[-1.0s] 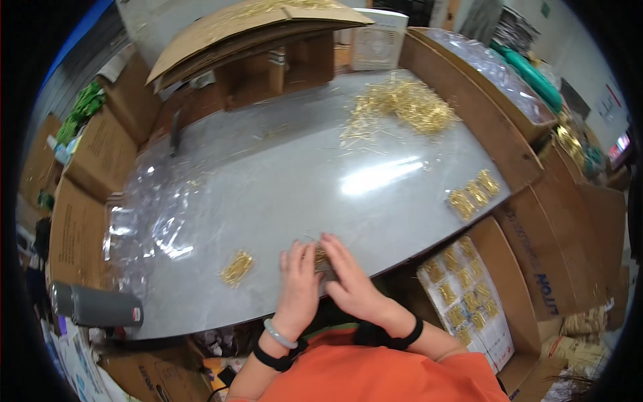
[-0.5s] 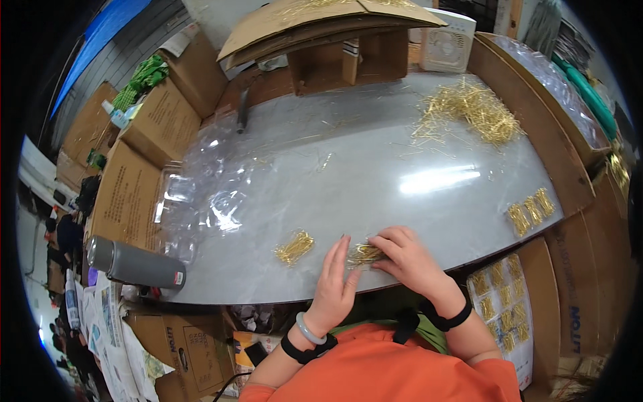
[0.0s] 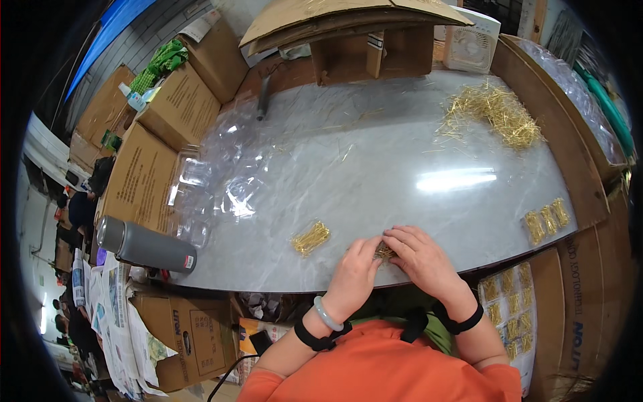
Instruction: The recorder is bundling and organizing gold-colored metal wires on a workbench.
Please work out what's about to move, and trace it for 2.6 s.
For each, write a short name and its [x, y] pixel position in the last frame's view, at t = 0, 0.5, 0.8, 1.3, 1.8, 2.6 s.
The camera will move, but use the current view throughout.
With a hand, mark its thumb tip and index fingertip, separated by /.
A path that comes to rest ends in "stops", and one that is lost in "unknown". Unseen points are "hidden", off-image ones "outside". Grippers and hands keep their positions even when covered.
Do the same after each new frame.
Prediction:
small bundle of gold wires: [384, 249] [406, 247] [406, 248] [403, 251] [386, 254] [397, 239]
left hand: [381, 265]/[378, 238] [400, 271]/[397, 228] [397, 268]/[399, 235] [391, 267]/[397, 234] [377, 276]/[380, 221] [335, 241]/[329, 214]
right hand: [393, 261]/[387, 237] [433, 253]/[438, 231] [409, 276]/[412, 262] [407, 268]/[407, 234] [404, 266]/[395, 240] [416, 245]/[408, 229]

